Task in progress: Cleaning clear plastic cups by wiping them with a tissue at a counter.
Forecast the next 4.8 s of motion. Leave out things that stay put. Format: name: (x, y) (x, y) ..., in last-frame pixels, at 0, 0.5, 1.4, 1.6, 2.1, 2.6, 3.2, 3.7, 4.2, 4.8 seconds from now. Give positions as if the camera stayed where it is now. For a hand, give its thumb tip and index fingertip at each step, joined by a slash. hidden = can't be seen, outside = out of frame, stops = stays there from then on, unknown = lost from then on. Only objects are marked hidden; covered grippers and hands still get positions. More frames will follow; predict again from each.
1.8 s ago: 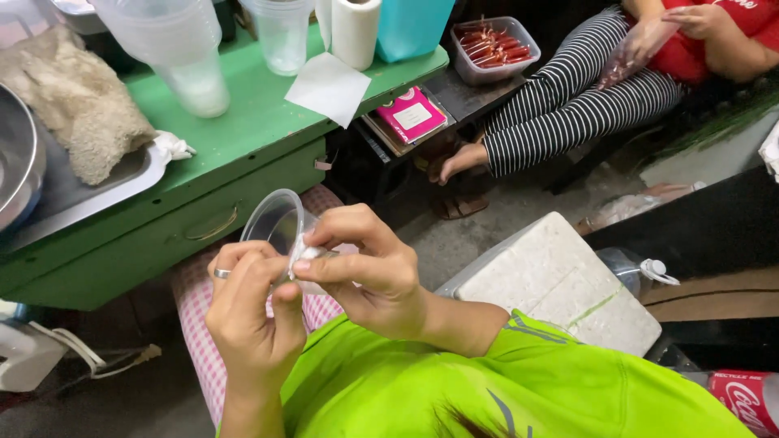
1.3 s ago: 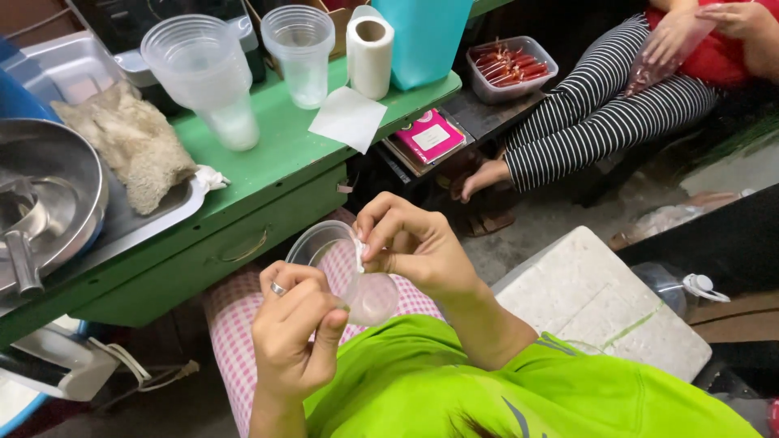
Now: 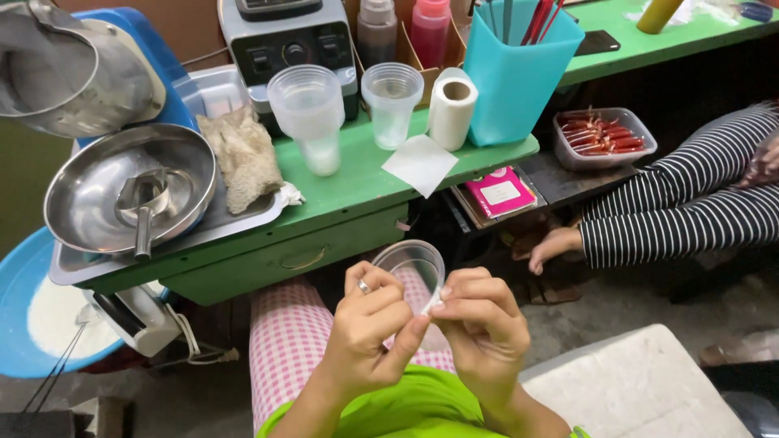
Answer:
clear plastic cup: (411, 282) (427, 318) (387, 282) (387, 293) (359, 296) (345, 295) (355, 339) (353, 299) (356, 292) (364, 338)
crumpled white tissue: (435, 301) (468, 295) (413, 288) (392, 276) (397, 261) (374, 286) (393, 277) (360, 281) (360, 281) (388, 264)
left hand: (424, 316)/(401, 340) (432, 377)/(394, 382) (403, 288)/(405, 286) (380, 282)/(383, 299) (365, 308)/(372, 315) (346, 307)/(353, 319) (338, 364)/(355, 367) (353, 289)/(351, 308) (351, 288)/(352, 307) (313, 353)/(350, 351)
right hand: (429, 309)/(437, 314) (470, 298)/(457, 270) (417, 272)/(406, 275) (400, 274)/(402, 270) (399, 265)/(403, 255) (376, 285)/(382, 284) (395, 278)/(396, 282) (363, 283)/(355, 275) (359, 288)/(368, 286) (389, 264)/(399, 255)

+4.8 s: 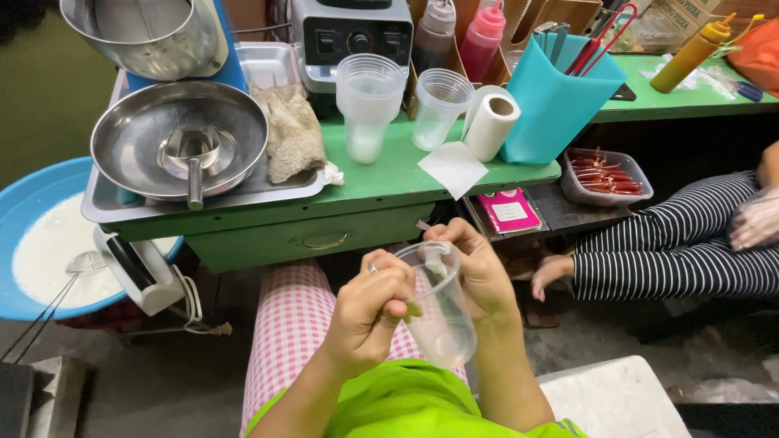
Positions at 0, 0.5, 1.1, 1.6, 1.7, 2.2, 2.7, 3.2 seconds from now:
clear plastic cup: (438, 304) (431, 283) (373, 258) (450, 164) (481, 115) hidden hidden hidden
crumpled white tissue: (436, 249) (406, 259) (499, 217) (580, 248) (589, 259) (620, 268) (593, 231) (568, 225)
left hand: (399, 308)/(412, 318) (345, 272)/(381, 283) (290, 249)/(330, 263) (424, 159)/(423, 163) (484, 97)/(469, 99) (504, 98)/(519, 99) (593, 245)/(577, 227) (559, 233)/(555, 228)
right hand: (438, 249)/(447, 243) (396, 266)/(397, 259) (497, 219)/(501, 204) (584, 255)/(587, 237) (598, 264)/(595, 250) (629, 266)/(626, 261) (594, 242)/(596, 233) (569, 232)/(574, 226)

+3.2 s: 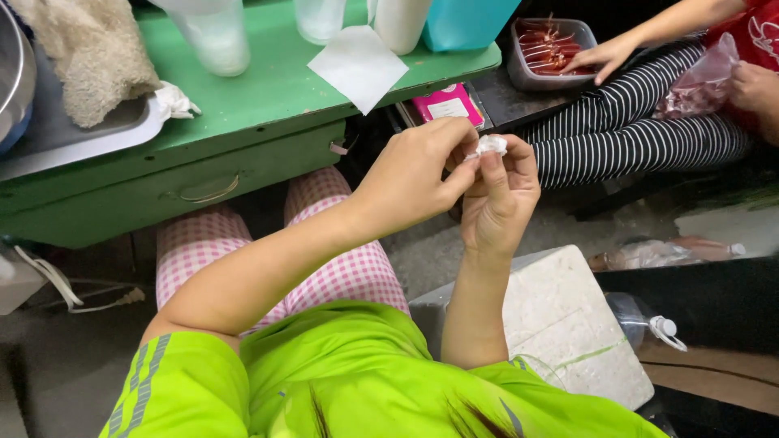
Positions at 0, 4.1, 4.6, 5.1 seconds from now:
crumpled white tissue: (489, 146) (469, 167) (413, 151) (374, 144)
clear plastic cup: hidden (346, 94) (349, 172) (333, 190)
left hand: (476, 162)/(472, 155) (326, 22)/(326, 23) (332, 44)/(349, 95) (331, 150)/(338, 166)
right hand: (492, 153)/(499, 144) (461, 168)/(475, 160) (407, 154)/(411, 141) (364, 145)/(378, 142)

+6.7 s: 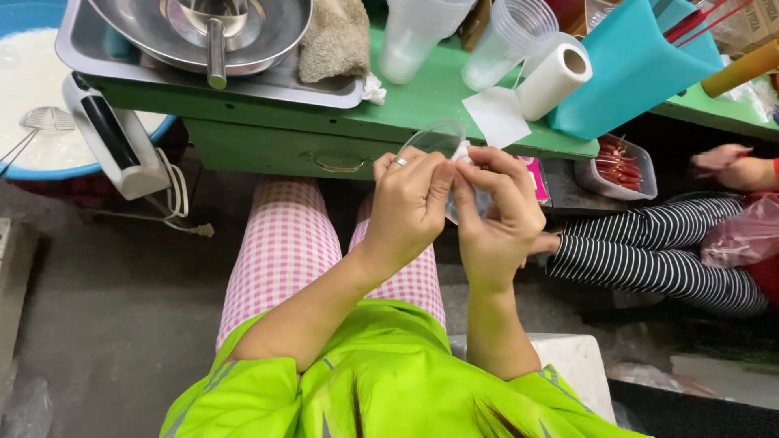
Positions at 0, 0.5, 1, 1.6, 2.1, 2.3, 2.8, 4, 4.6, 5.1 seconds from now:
crumpled white tissue: (461, 153) (463, 160) (482, 158) (459, 141) (455, 150) (456, 150) (463, 164) (435, 169) (442, 163) (446, 158)
clear plastic cup: (443, 164) (439, 171) (446, 208) (437, 183) (434, 187) (435, 186) (433, 201) (430, 194) (466, 275) (427, 210)
left hand: (451, 166)/(445, 190) (450, 174)/(444, 193) (450, 220)/(449, 227) (431, 179)/(426, 198) (426, 181)/(423, 202) (432, 179)/(426, 199) (427, 210)/(417, 228) (423, 168)/(422, 187) (448, 216)/(452, 237) (356, 153)/(389, 186)
right hand: (455, 166)/(463, 162) (458, 164)/(468, 170) (485, 156)/(483, 153) (455, 141)/(467, 136) (452, 149)/(462, 150) (450, 155)/(460, 158) (465, 160)/(457, 150) (433, 169)/(445, 164) (434, 182)/(440, 176) (454, 159)/(446, 142)

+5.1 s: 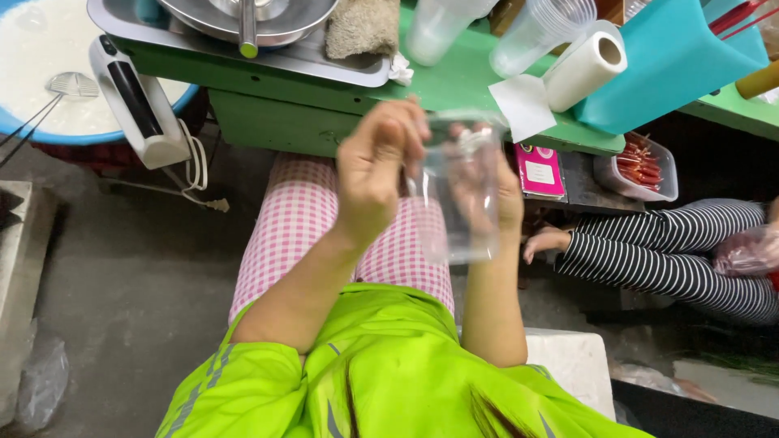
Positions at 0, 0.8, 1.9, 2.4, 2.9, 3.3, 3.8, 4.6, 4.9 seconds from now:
crumpled white tissue: (472, 141) (498, 160) (458, 138) (481, 142) (483, 137) (485, 133) (479, 155) (469, 152) (507, 168)
clear plastic cup: (456, 189) (452, 161) (450, 163) (452, 173) (447, 161) (454, 166) (458, 169) (455, 153) (466, 150)
left hand: (390, 124)/(417, 162) (439, 144)/(428, 159) (439, 142)/(438, 166) (438, 171)/(433, 190) (449, 148)/(440, 158) (444, 157)/(441, 177) (446, 171)/(444, 187) (457, 158)/(454, 167) (476, 198)/(468, 198)
right hand: (480, 142)/(473, 124) (511, 168)/(515, 164) (455, 141)/(458, 145) (479, 138)/(476, 126) (458, 142)/(456, 133) (476, 135)/(491, 131) (474, 154)/(493, 150) (464, 152)/(480, 135) (502, 173)/(534, 157)

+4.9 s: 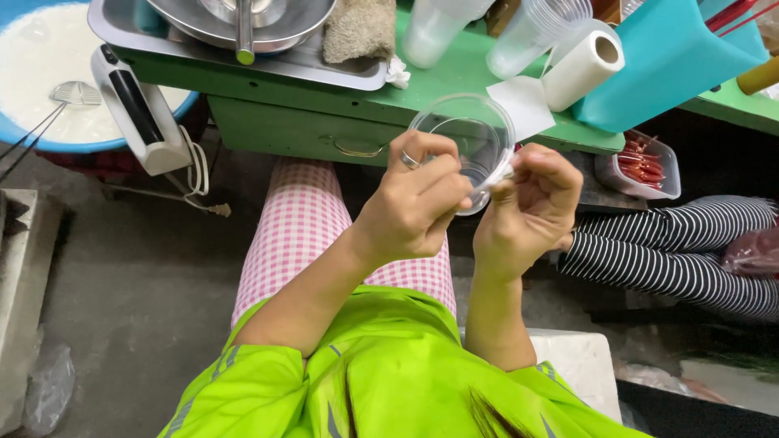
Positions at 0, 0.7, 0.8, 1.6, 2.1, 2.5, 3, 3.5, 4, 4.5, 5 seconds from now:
crumpled white tissue: (504, 169) (519, 173) (507, 172) (511, 160) (512, 174) (537, 156) (579, 162) (616, 183) (661, 232) (670, 247) (642, 238)
clear plastic cup: (463, 152) (469, 172) (467, 174) (466, 168) (496, 230) (487, 248) (467, 201) (487, 202) outside (569, 17) (558, 14)
left hand: (473, 199)/(465, 200) (462, 221)/(453, 226) (457, 196)/(445, 206) (472, 233)/(438, 234) (479, 299)/(442, 285) (469, 308)/(427, 287) (431, 130)/(444, 166) (478, 137)/(482, 170) outside (623, 21)/(588, 18) outside
right hand: (500, 175)/(531, 158) (518, 178)/(520, 151) (502, 162)/(502, 150) (518, 176)/(528, 166) (544, 204)/(524, 162) (537, 163)/(542, 141) (585, 175)/(585, 150) (618, 196)/(623, 177) (662, 240)/(667, 228) (674, 256)/(679, 243) (654, 243)/(650, 233)

